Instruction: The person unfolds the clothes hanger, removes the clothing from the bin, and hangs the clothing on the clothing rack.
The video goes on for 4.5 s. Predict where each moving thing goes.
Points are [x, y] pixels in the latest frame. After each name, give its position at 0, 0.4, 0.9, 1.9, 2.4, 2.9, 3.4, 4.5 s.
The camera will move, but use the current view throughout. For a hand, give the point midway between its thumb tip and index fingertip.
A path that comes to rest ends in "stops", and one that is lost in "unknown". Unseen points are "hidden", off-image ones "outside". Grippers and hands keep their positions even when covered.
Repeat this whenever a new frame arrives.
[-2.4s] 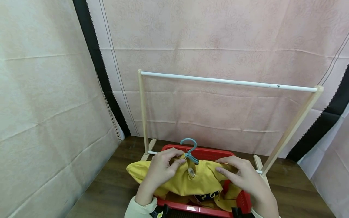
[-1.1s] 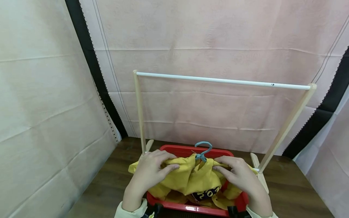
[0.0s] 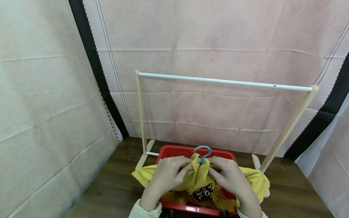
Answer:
yellow T-shirt: [199, 183] [199, 184] [197, 184] [199, 183] [199, 183] [199, 182] [203, 172] [221, 152]
blue clothes hanger: [202, 159] [200, 158] [198, 157] [193, 154] [193, 153] [195, 149] [212, 137] [232, 95]
left hand: [193, 167] [193, 166] [193, 164] [186, 163] [185, 163] [184, 158] [161, 149] [157, 166]
right hand: [203, 166] [200, 166] [197, 163] [215, 171] [217, 171] [219, 167] [234, 157] [257, 115]

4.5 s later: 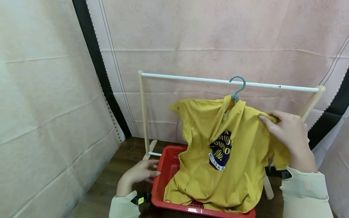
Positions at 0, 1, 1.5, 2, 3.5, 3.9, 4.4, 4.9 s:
yellow T-shirt: [225, 153] [223, 154] [222, 155] [222, 157] [222, 154] [222, 154] [223, 147] [224, 141]
left hand: [160, 167] [160, 169] [158, 171] [175, 150] [190, 156] [187, 152] [190, 136] [190, 137]
right hand: [261, 116] [257, 116] [256, 118] [258, 124] [228, 177] [231, 177] [236, 153] [228, 150]

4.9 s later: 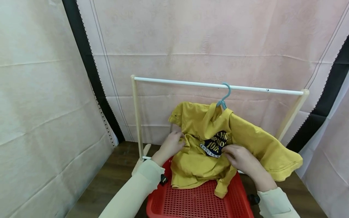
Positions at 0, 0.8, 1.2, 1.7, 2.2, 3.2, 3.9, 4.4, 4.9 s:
yellow T-shirt: [217, 144] [217, 143] [217, 143] [217, 137] [218, 139] [220, 132] [225, 136] stops
left hand: [184, 140] [186, 159] [186, 157] [186, 143] [188, 151] [185, 138] [186, 158] [184, 159] [182, 157]
right hand: [221, 153] [212, 161] [213, 157] [212, 144] [208, 156] [217, 142] [220, 162] [219, 159] [208, 154]

